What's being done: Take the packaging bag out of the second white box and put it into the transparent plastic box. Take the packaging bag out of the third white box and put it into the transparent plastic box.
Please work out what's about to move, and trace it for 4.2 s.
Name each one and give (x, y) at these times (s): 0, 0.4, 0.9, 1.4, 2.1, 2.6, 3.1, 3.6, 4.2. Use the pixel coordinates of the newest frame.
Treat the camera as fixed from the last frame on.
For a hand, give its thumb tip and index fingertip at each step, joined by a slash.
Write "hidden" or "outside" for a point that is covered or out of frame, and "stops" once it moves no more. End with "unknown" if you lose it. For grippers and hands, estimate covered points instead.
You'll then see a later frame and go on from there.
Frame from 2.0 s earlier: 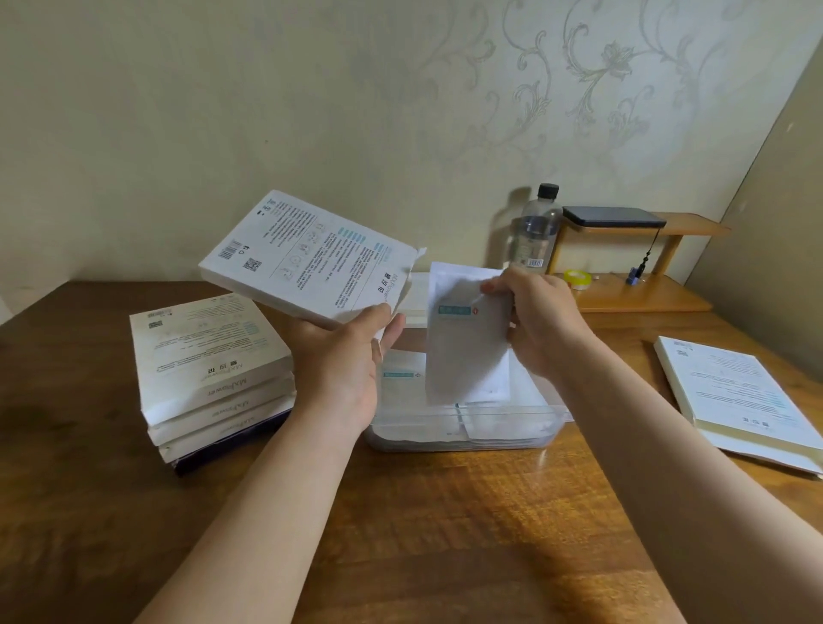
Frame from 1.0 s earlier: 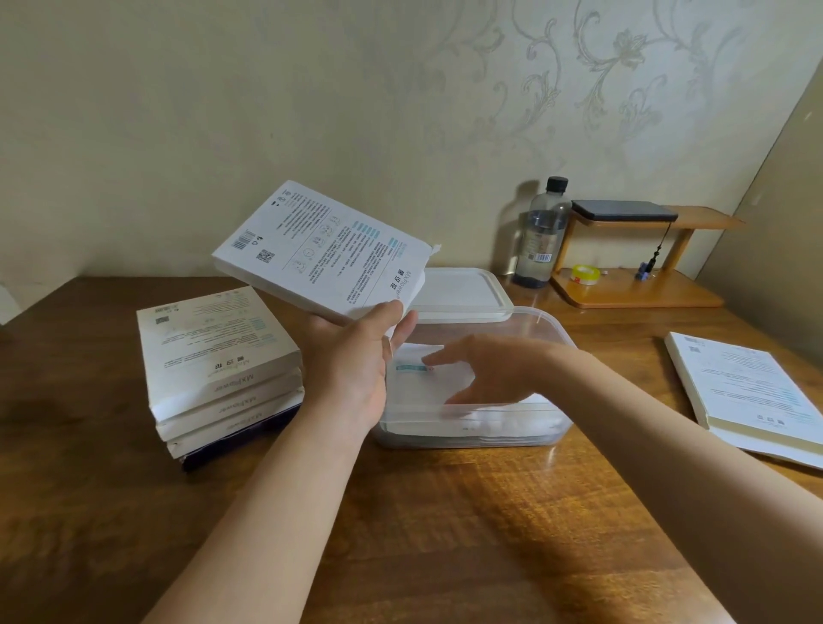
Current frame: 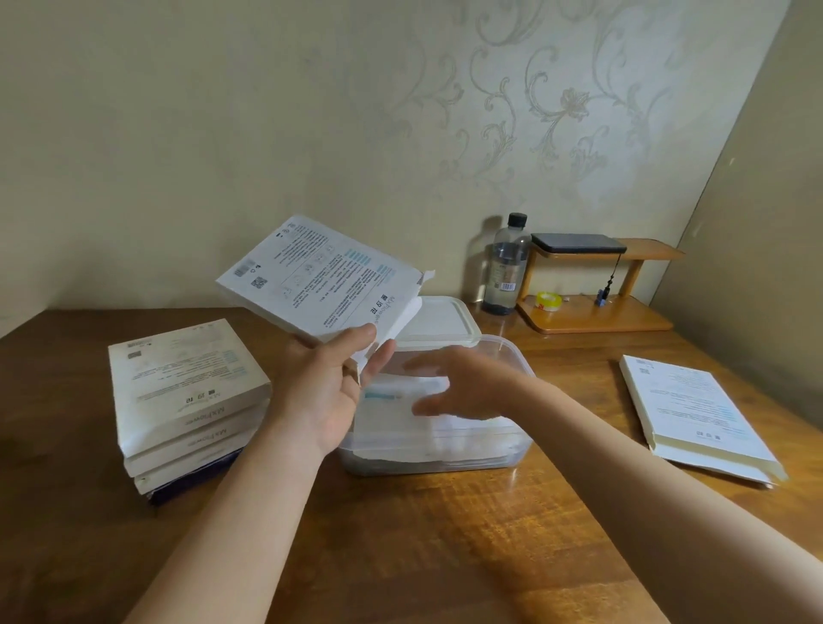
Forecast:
white printed cardboard box: (321, 282) (522, 299) (703, 360) (692, 400) (673, 390) stops
white printed cardboard box: (188, 381) (188, 381) (188, 381) (188, 381) (188, 381) (188, 381) (188, 381) (155, 377) (163, 350)
left hand: (376, 332)/(348, 289) (540, 333)/(541, 297) (690, 362)/(685, 366) (657, 404)/(671, 407) (654, 380)/(654, 376) (516, 302)/(532, 298) (122, 373)/(81, 325) (117, 397)/(96, 368) (149, 388)/(99, 374)
right hand: (410, 402)/(402, 362) (637, 257)/(608, 290) (791, 380)/(774, 381) (773, 414)/(754, 434) (790, 409)/(770, 424) (627, 315)/(609, 325) (257, 356)/(259, 345) (215, 377)/(232, 346) (233, 357)/(231, 359)

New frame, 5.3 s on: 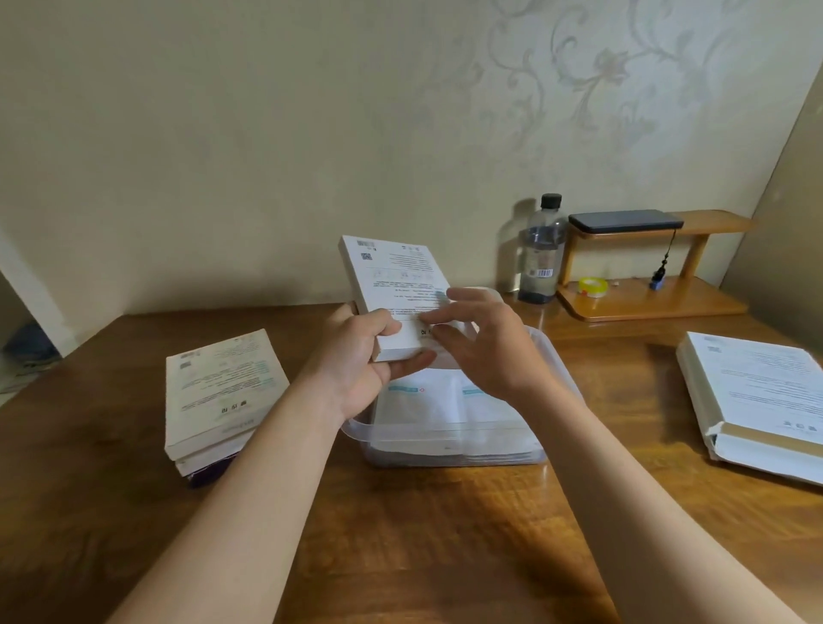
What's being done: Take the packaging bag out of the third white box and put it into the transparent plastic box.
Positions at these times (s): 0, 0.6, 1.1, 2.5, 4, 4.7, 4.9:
white printed cardboard box: (399, 292) (400, 302) (371, 292) (406, 309) (397, 323) stops
left hand: (402, 326)/(400, 291) (403, 327)/(406, 295) (390, 322)/(381, 282) (410, 342)/(407, 303) (388, 314)/(403, 318) (384, 321)/(390, 306) (387, 330)/(395, 309)
right hand: (436, 327)/(424, 316) (445, 326)/(438, 327) (445, 329)/(437, 332) (475, 340)/(475, 312) (436, 339)/(477, 288) (467, 326)/(478, 279) (471, 328)/(470, 292)

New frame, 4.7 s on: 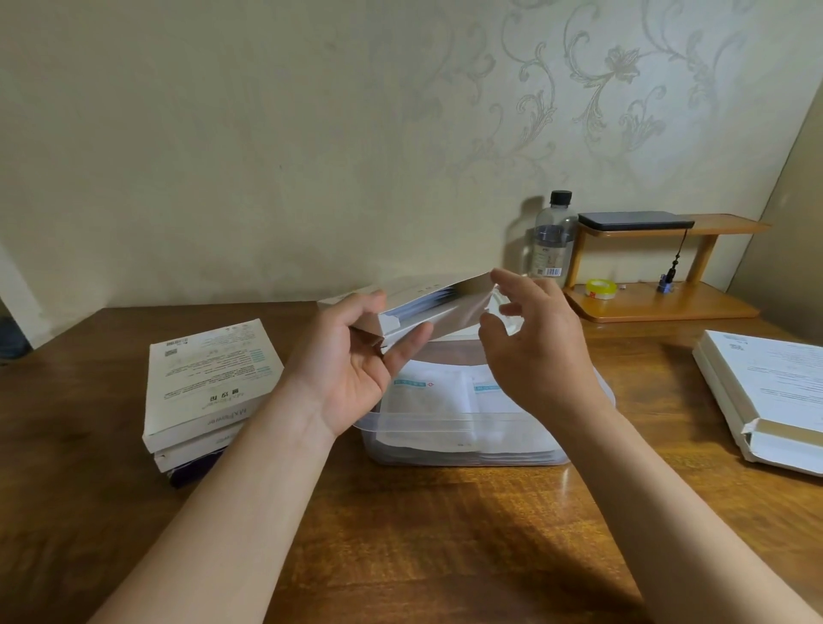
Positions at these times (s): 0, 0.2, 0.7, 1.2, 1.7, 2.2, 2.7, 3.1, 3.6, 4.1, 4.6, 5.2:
white printed cardboard box: (406, 300) (404, 299) (388, 284) (383, 280) (374, 284) (408, 282) (408, 286) (366, 281) (321, 289) (327, 296) (337, 289) (337, 288)
white sachet with teal label: hidden hidden hidden hidden hidden hidden hidden (450, 315) (442, 305) (448, 294) (513, 364) (489, 403)
left hand: (398, 296)/(401, 287) (402, 306)/(407, 289) (403, 306)/(395, 268) (405, 303)/(402, 276) (387, 294)/(381, 265) (423, 311)/(424, 281) (462, 324)/(454, 292) (423, 317)/(408, 283) (382, 306)/(348, 278) (388, 308)/(357, 283) (396, 313)/(354, 281) (401, 319)/(359, 282)
right hand: (486, 309)/(497, 259) (490, 311)/(488, 274) (439, 321)/(432, 315) (407, 345)/(416, 344) (454, 313)/(429, 295) (460, 307)/(457, 326) (456, 292)/(471, 319) (449, 282)/(462, 310) (506, 299)/(483, 313) (490, 281)/(499, 272) (539, 290)/(531, 285) (501, 372)/(483, 340)

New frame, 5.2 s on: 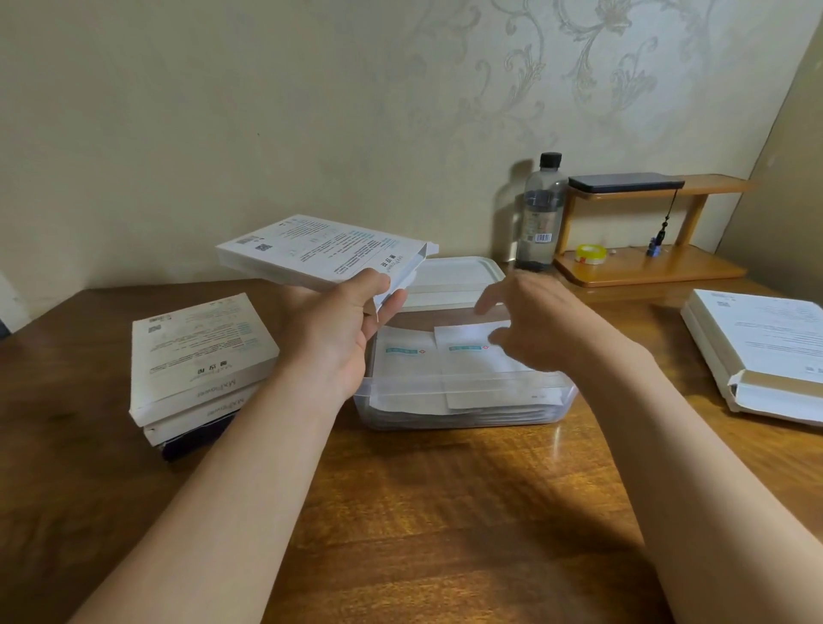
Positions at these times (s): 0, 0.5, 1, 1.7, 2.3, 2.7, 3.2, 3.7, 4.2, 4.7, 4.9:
white printed cardboard box: (323, 253) (326, 252) (328, 248) (324, 250) (322, 257) (322, 255) (324, 246) (315, 248) (292, 247) (296, 254) (295, 259)
white sachet with teal label: (481, 367) (489, 369) (486, 363) (475, 345) (424, 275) stops
white sachet with teal label: hidden hidden hidden hidden hidden hidden hidden hidden (398, 264) (404, 278) (415, 256)
left hand: (390, 283)/(345, 248) (390, 287)/(350, 241) (393, 287)/(352, 238) (388, 281)/(348, 242) (365, 260)/(338, 252) (355, 256)/(336, 250) (370, 270)/(347, 244) (369, 273)/(343, 249) (356, 275)/(315, 245) (354, 275)/(313, 246) (348, 272)/(315, 250)
right hand: (493, 335)/(474, 305) (468, 391)/(461, 349) (487, 405)/(474, 338) (461, 399)/(452, 331) (421, 261)/(416, 260) (410, 265)/(392, 246) (393, 259)/(398, 260) (381, 258)/(387, 256) (408, 271)/(397, 274) (432, 271)/(419, 236) (453, 244)/(444, 228)

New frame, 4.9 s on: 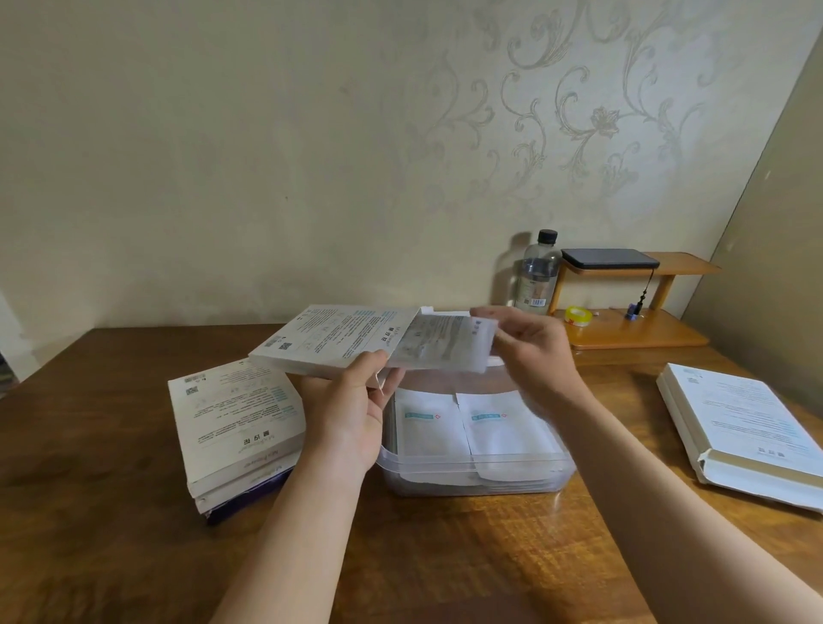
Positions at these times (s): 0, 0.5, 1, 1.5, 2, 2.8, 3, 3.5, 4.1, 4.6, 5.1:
white sachet with teal label: (444, 344) (477, 363) (444, 413) (440, 430) stops
white sachet with teal label: hidden hidden hidden hidden hidden hidden hidden hidden hidden (410, 362) (429, 361)
left hand: (384, 355)/(351, 328) (387, 356)/(355, 331) (388, 357)/(350, 334) (386, 357)/(350, 332) (387, 357)/(351, 337) (389, 358)/(349, 335) (389, 358)/(350, 331) (388, 353)/(353, 329) (392, 353)/(358, 327) (389, 360)/(357, 335) (402, 362)/(360, 333)
right hand: (475, 332)/(469, 321) (502, 332)/(509, 330) (462, 391)/(462, 381) (446, 413)/(458, 362) (427, 454)/(407, 399) (432, 453)/(404, 399) (434, 380)/(433, 357) (426, 365)/(395, 320) (410, 352)/(399, 351) (435, 356)/(435, 359) (466, 337)/(465, 333)

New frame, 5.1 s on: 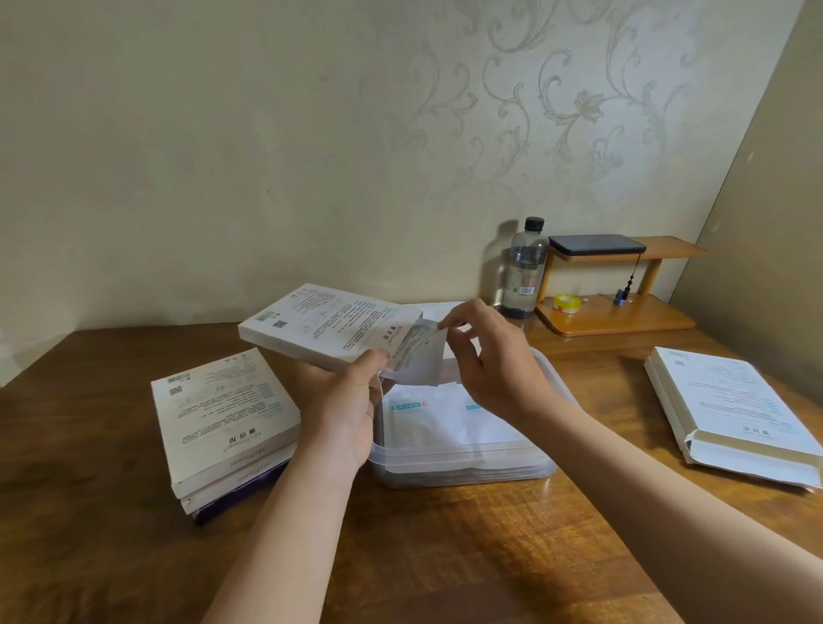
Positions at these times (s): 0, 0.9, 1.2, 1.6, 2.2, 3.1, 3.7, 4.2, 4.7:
white printed cardboard box: (331, 325) (348, 322) (347, 323) (349, 323) (352, 324) (353, 324) (352, 324) (349, 331) (349, 332)
white sachet with teal label: (415, 352) (491, 370) (489, 402) (492, 421) (494, 422) (495, 421) (485, 427) (499, 428) (499, 428)
left hand: (388, 354)/(345, 327) (406, 357)/(376, 318) (407, 356)/(370, 315) (407, 358)/(371, 318) (408, 360)/(373, 318) (407, 359)/(372, 320) (406, 360)/(370, 320) (399, 353)/(368, 322) (392, 349)/(362, 325)
right hand: (451, 327)/(450, 323) (506, 315)/(502, 318) (496, 352)/(486, 351) (468, 426)/(445, 379) (487, 441)/(456, 385) (477, 446)/(456, 380) (477, 453)/(443, 391) (443, 369)/(442, 345) (422, 362)/(393, 323)

